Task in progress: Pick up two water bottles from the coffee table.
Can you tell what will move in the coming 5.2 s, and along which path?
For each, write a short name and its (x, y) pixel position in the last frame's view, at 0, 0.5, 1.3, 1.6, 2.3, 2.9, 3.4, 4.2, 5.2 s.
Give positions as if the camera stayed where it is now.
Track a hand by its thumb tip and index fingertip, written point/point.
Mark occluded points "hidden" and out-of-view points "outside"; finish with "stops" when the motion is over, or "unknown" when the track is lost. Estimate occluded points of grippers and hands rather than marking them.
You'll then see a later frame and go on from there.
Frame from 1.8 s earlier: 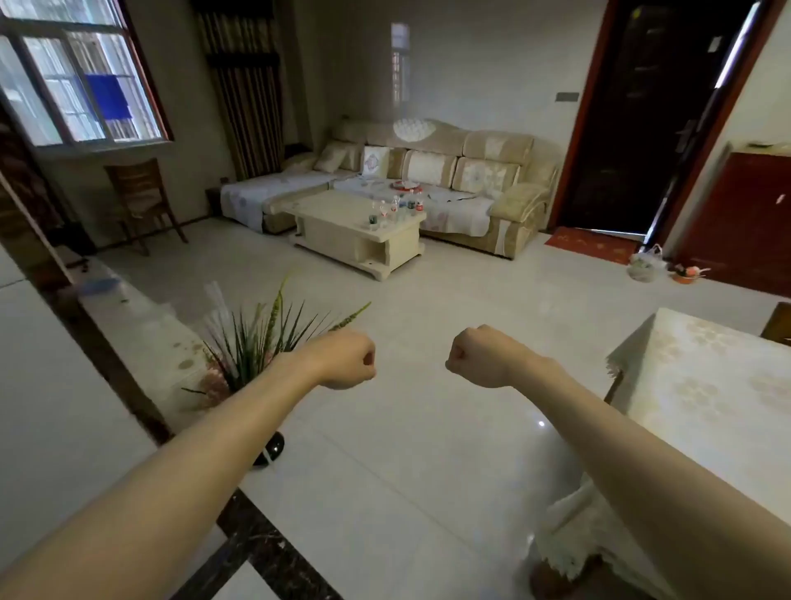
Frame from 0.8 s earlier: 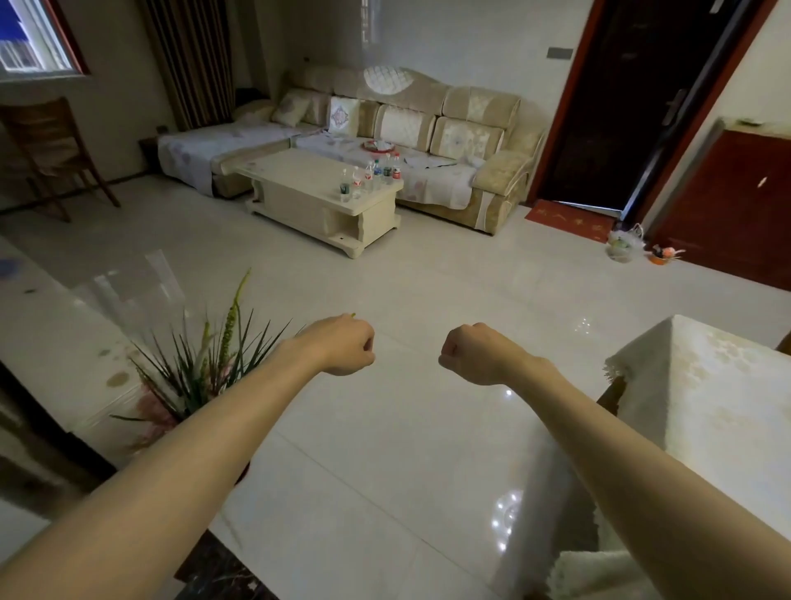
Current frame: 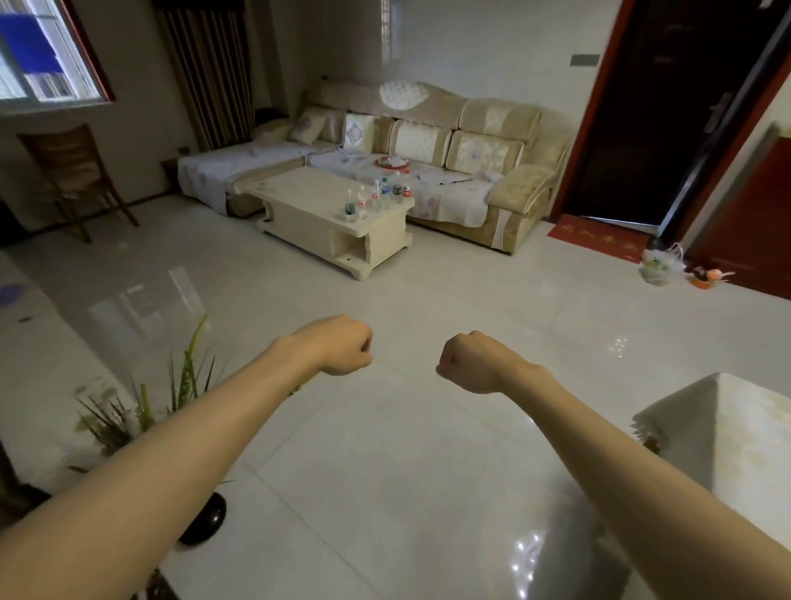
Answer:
left hand: (369, 352)/(361, 353) (389, 306)/(382, 310) (357, 232)/(353, 236) (368, 216)/(363, 220) (399, 188)/(395, 192) (387, 169)/(383, 166) (394, 158)/(390, 160) (410, 146)/(408, 147) (398, 132)/(394, 136)
right hand: (444, 365)/(459, 372) (443, 314)/(458, 322) (411, 242)/(422, 249) (412, 224)/(421, 231) (431, 197)/(437, 205) (415, 173)/(421, 180) (417, 165)/(422, 171) (429, 149)/(431, 152) (413, 136)/(417, 140)

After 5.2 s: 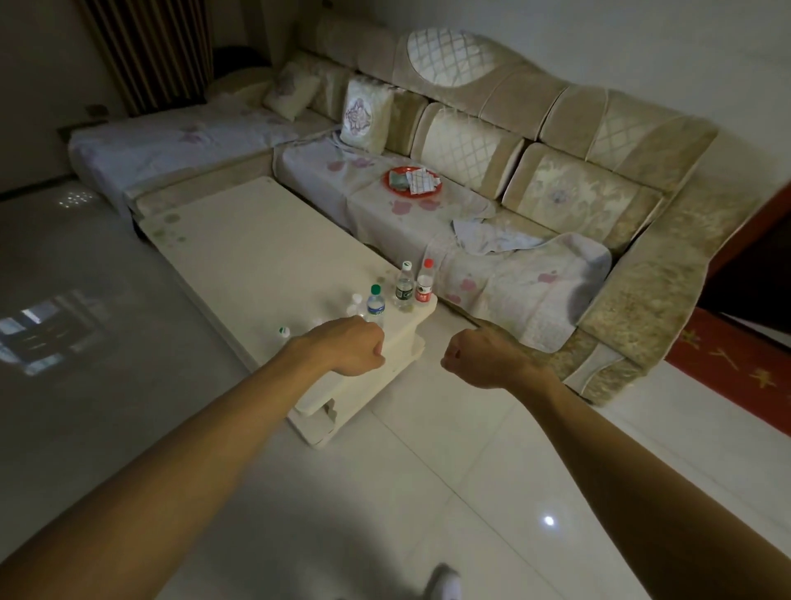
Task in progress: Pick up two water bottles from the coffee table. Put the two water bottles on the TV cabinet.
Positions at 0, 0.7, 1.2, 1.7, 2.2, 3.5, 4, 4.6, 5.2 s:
water bottle with red cap and red label: (425, 283) (425, 283) (425, 283) (425, 283) (425, 283) (425, 284) (429, 266) (446, 193) (448, 162)
water bottle with white and green cap: (405, 286) (405, 286) (405, 286) (405, 286) hidden (404, 284) (403, 266) (412, 199) (426, 168)
left hand: (383, 355)/(372, 355) (473, 272)/(458, 280) (459, 244)/(449, 250) (429, 215)/(422, 219) (419, 227)/(416, 235) (416, 289)/(398, 285) (417, 271)/(401, 271) (430, 209)/(409, 206) (446, 176)/(422, 173)
right hand: (443, 355)/(454, 359) (512, 268)/(514, 271) (487, 245)/(491, 251) (458, 216)/(464, 222) (444, 230)/(450, 235) (421, 289)/(422, 276) (423, 271)/(426, 261) (439, 198)/(445, 188) (450, 165)/(444, 162)

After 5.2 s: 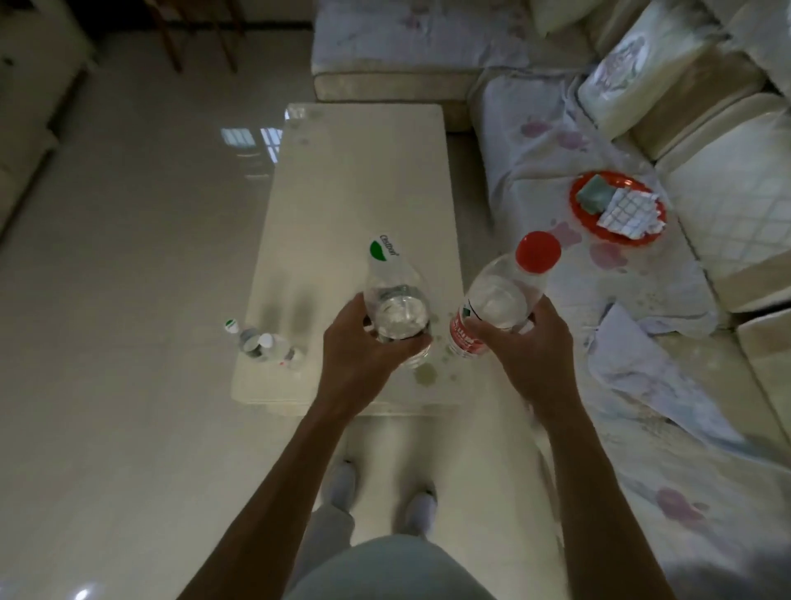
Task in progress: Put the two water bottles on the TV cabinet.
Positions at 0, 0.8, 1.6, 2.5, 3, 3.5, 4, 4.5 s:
water bottle with red cap and red label: (501, 297) (204, 380) outside outside outside outside outside outside
water bottle with white and green cap: (397, 301) (59, 466) outside outside outside outside outside outside
left hand: (431, 338)/(400, 297) (111, 482)/(49, 451) outside outside outside outside outside outside
right hand: (466, 320)/(498, 290) (180, 422)/(201, 363) outside outside outside outside outside outside

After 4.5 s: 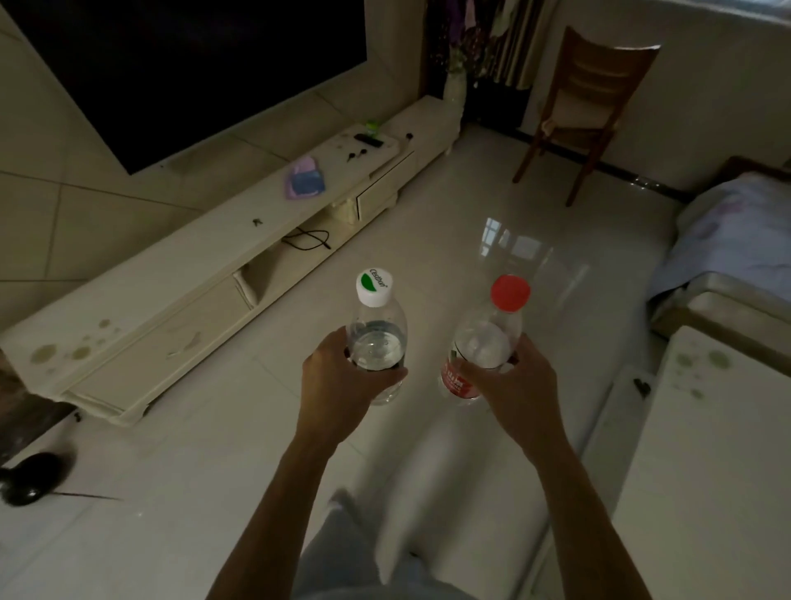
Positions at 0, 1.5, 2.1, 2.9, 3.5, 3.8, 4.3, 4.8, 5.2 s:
water bottle with red cap and red label: (484, 341) (517, 125) (536, 89) (512, 42) (524, 20) (541, 13) (530, 10) outside outside
water bottle with white and green cap: (377, 336) (460, 124) (489, 90) (476, 49) (494, 26) (512, 17) (506, 16) outside outside
left hand: (405, 367)/(370, 329) (473, 141)/(462, 126) (502, 105)/(491, 92) (486, 58)/(475, 52) (506, 32)/(492, 30) (524, 24)/(510, 20) (517, 20)/(503, 20) (497, 2)/(485, 1) outside
right hand: (454, 363)/(481, 335) (498, 132)/(519, 123) (519, 96)/(535, 89) (499, 48)/(514, 42) (513, 24)/(523, 20) (531, 16)/(538, 17) (522, 16)/(529, 11) outside outside

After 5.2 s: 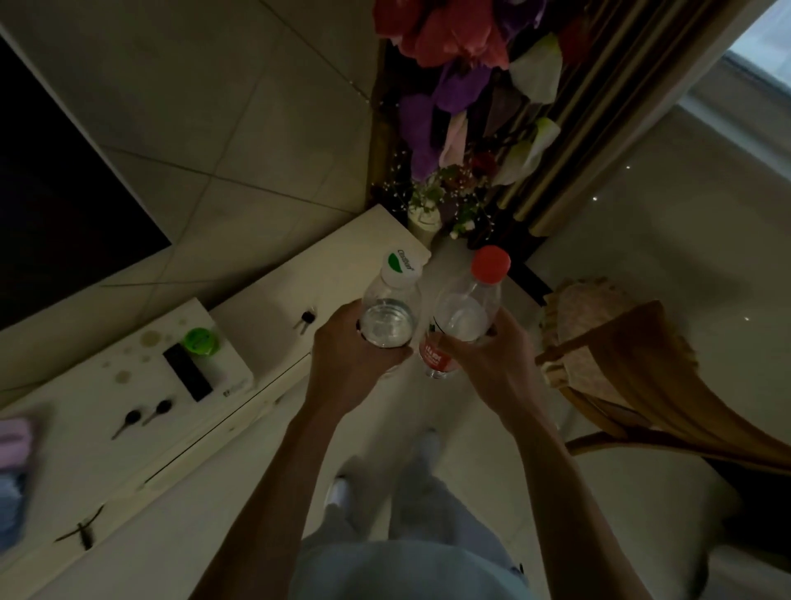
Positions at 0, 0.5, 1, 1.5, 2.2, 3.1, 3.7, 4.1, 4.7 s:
water bottle with red cap and red label: (463, 313) (476, 199) (432, 171) (365, 146) (332, 209) (326, 231) stops
water bottle with white and green cap: (391, 312) (431, 197) (392, 177) (319, 157) (293, 221) (307, 241) stops
left hand: (414, 347)/(387, 310) (438, 241)/(404, 219) (403, 221)/(368, 207) (346, 200)/(312, 187) (321, 247)/(289, 246) (324, 256)/(302, 254) (320, 245)/(300, 242) (321, 251)/(299, 246) (312, 274)/(310, 276)
right hand: (432, 337)/(461, 306) (452, 231)/(463, 201) (416, 203)/(419, 178) (358, 174)/(364, 152) (332, 233)/(335, 215) (324, 246)/(327, 231) (318, 240)/(324, 224) (320, 242)/(327, 225) (335, 240)/(340, 245)

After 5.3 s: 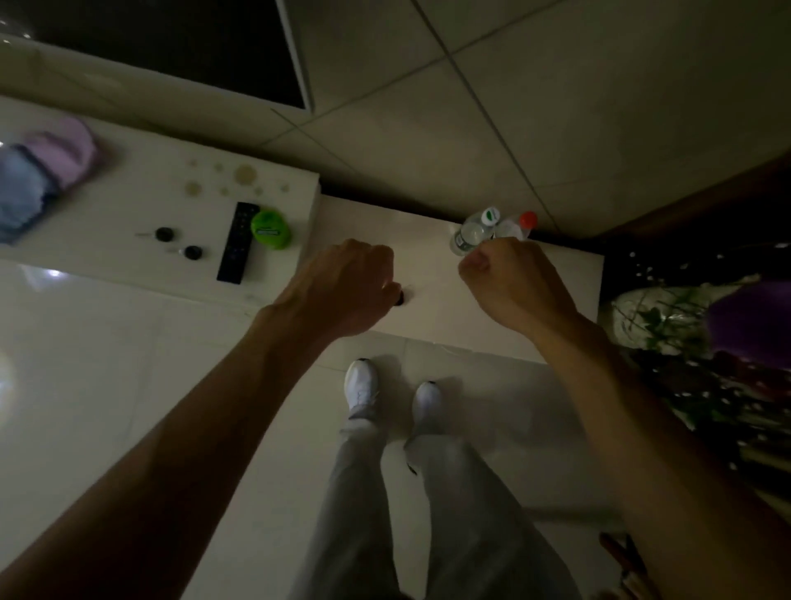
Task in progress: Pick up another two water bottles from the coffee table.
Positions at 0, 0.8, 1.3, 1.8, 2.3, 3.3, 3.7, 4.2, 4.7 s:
left hand: (402, 273)/(386, 273) (346, 588)/(315, 524) unknown
right hand: (471, 255)/(482, 284) (453, 455)/(507, 524) outside unknown

